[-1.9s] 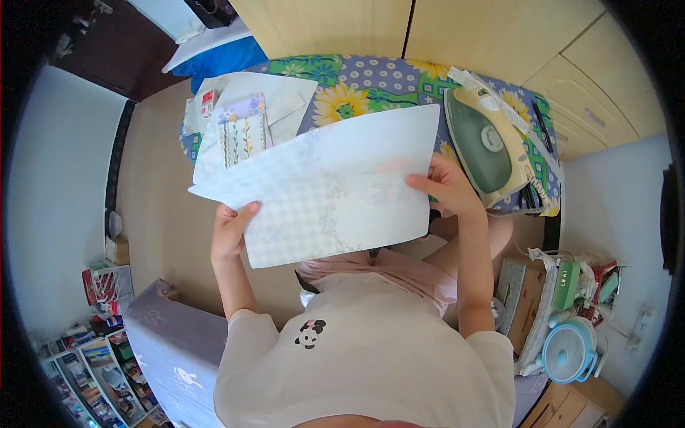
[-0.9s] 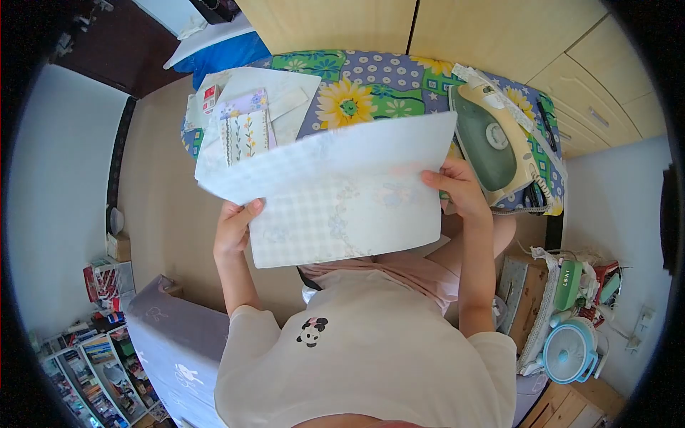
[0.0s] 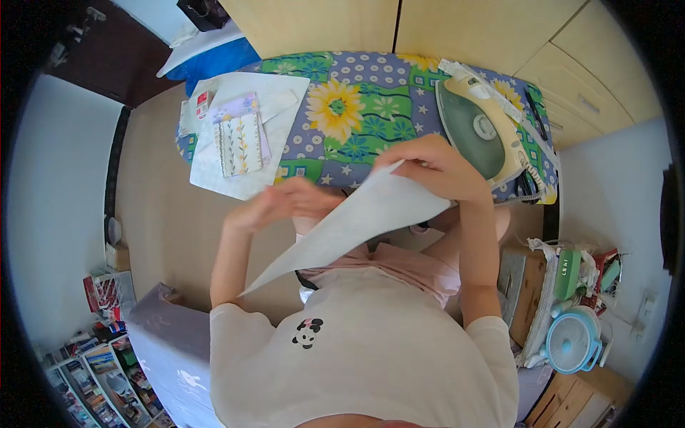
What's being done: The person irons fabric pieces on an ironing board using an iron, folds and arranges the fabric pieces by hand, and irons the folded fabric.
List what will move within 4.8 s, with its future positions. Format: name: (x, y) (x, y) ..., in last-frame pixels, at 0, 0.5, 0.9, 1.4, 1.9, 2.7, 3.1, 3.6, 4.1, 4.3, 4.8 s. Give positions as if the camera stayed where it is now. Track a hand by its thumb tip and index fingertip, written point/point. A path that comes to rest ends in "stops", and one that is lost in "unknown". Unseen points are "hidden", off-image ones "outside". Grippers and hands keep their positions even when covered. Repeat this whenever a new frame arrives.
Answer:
floral and gingham fabric piece: (364, 216) (350, 193) (356, 183) (361, 198) (368, 196) (366, 199) (369, 204) (382, 207) (378, 199) (376, 194) (374, 190)
left hand: (267, 189)/(317, 197) (347, 185)/(355, 166) (341, 165)/(345, 143) (316, 164)/(328, 140) (304, 174)/(325, 156) (321, 175)/(326, 159) (326, 172)/(331, 161) (324, 167)/(342, 153) (303, 130)/(322, 138) (312, 123)/(325, 125) (321, 112)/(346, 118)
right hand: (397, 171)/(379, 166) (423, 129)/(423, 116) (387, 154)/(389, 151) (386, 174)/(386, 166) (388, 173)/(389, 170) (381, 177)/(391, 178) (385, 172)/(392, 169) (406, 161)/(407, 153) (408, 151)/(408, 145) (405, 142)/(405, 137) (409, 102)/(410, 94)

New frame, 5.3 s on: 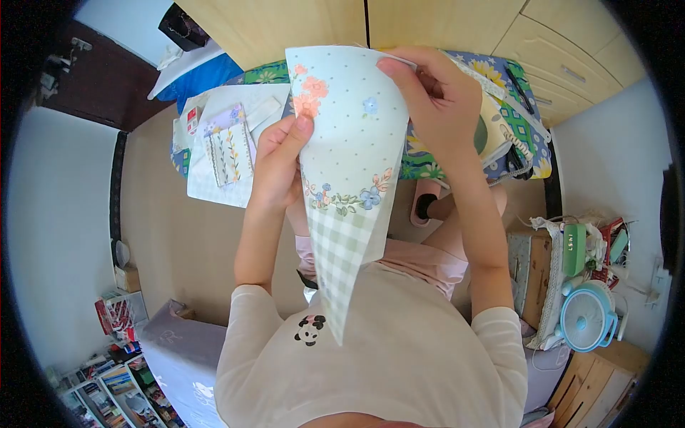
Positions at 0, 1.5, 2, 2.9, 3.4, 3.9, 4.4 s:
floral and gingham fabric piece: (349, 166) (330, 145) (335, 140) (365, 165) (368, 166) (361, 162) (350, 163)
left hand: (301, 115)/(327, 117) (362, 172)/(376, 149) (351, 176)/(367, 160) (367, 150)/(375, 137) (371, 150)/(377, 143) (345, 152)/(355, 139) (349, 150)/(350, 137)
right hand: (383, 65)/(383, 56) (398, 142)/(392, 143) (403, 183)/(401, 172) (402, 152)/(404, 154) (399, 150)/(400, 145) (407, 146)/(404, 143) (408, 141)/(406, 137)

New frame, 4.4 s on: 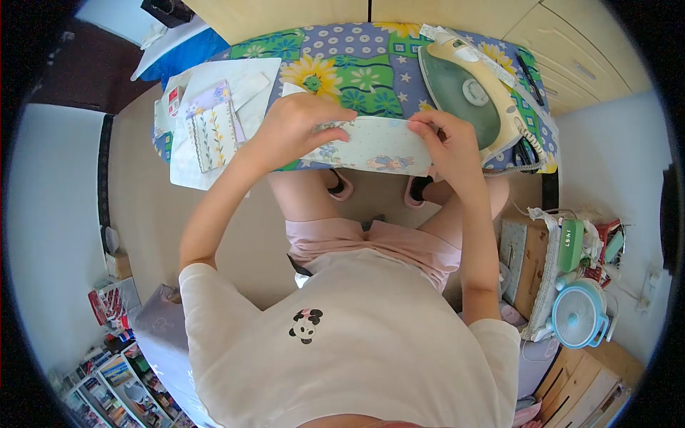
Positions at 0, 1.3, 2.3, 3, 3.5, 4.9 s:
floral and gingham fabric piece: (348, 148) (350, 74) (334, 111) (333, 110) (325, 113) (325, 113)
green and cream iron: (471, 96) (471, 96) (471, 96) (471, 96) (459, 94) (398, 112)
left hand: (348, 135)/(349, 120) (324, 95)/(333, 79) (326, 148)/(341, 128) (342, 158)/(358, 134) (341, 152)/(358, 132) (345, 162)/(351, 140)
right hand: (414, 127)/(412, 123) (416, 103)/(417, 96) (397, 158)/(393, 147) (401, 149)/(401, 135) (450, 78)/(466, 48) (385, 104)/(405, 75)

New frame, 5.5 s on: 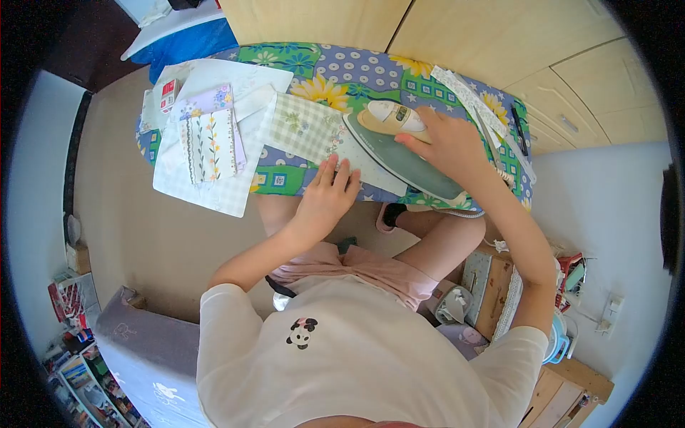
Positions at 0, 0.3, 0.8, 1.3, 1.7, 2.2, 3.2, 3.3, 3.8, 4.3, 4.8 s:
green and cream iron: (409, 152) (407, 146) (400, 150) (398, 147) (398, 146) (393, 138) (386, 136) (387, 136) (416, 121) (422, 115) (422, 115)
left hand: (344, 191)/(354, 171) (346, 190)/(353, 173) (343, 189)/(351, 171) (336, 189)/(349, 166) (335, 188)/(344, 166) (333, 191)/(346, 165) (325, 201)/(316, 170) (327, 199)/(317, 168) (330, 202)/(332, 172) (323, 203)/(328, 187) (324, 165)/(316, 140)
right hand: (399, 141)/(423, 120) (397, 139)/(421, 117) (394, 138)/(417, 117) (392, 142)/(411, 113) (390, 136)/(413, 113) (385, 130)/(405, 106) (385, 126)/(403, 100) (385, 126)/(404, 100) (408, 98)/(425, 80) (385, 125)/(383, 86) (365, 126)/(360, 115)

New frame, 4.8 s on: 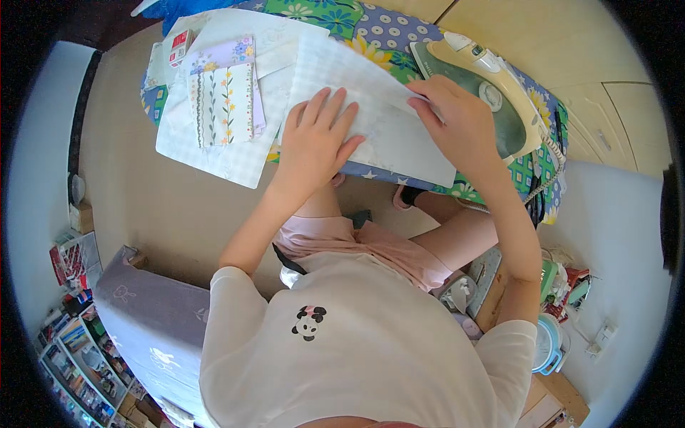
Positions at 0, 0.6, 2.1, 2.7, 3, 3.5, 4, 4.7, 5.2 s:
left hand: (358, 138)/(353, 109) (289, 120)/(286, 94) (308, 122)/(308, 104) (308, 121)/(311, 105) (307, 123)/(310, 107) (301, 122)/(304, 105) (347, 177)/(370, 148) (352, 173)/(389, 154) (353, 171)/(397, 158)
right hand: (416, 103)/(412, 90) (389, 164)/(376, 138) (427, 183)/(425, 162) (417, 190)/(416, 164) (389, 185)/(396, 156) (377, 193)/(384, 155) (379, 193)/(384, 154) (405, 203)/(420, 171) (440, 209)/(450, 189)

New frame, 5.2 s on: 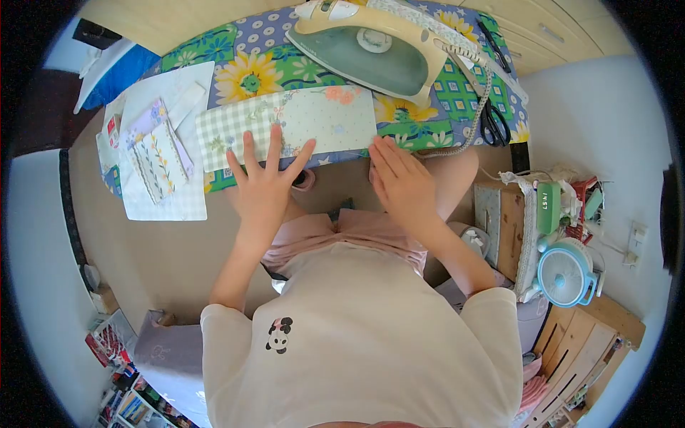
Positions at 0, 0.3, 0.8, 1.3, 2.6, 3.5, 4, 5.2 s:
green and cream iron: (370, 49) (370, 49) (357, 50) (348, 100) (307, 107) (296, 102) stops
left hand: (280, 172)/(309, 143) (281, 173)/(310, 141) (282, 174)/(302, 144) (275, 178)/(284, 151) (279, 186)/(274, 161) (262, 189)/(229, 168) (264, 183)/(233, 156) (262, 184)/(249, 156)
right hand: (377, 173)/(375, 148) (403, 58)/(408, 33) (357, 38)/(361, 8) (355, 99)/(348, 62) (309, 101)/(294, 62) (290, 100)/(286, 58) stops

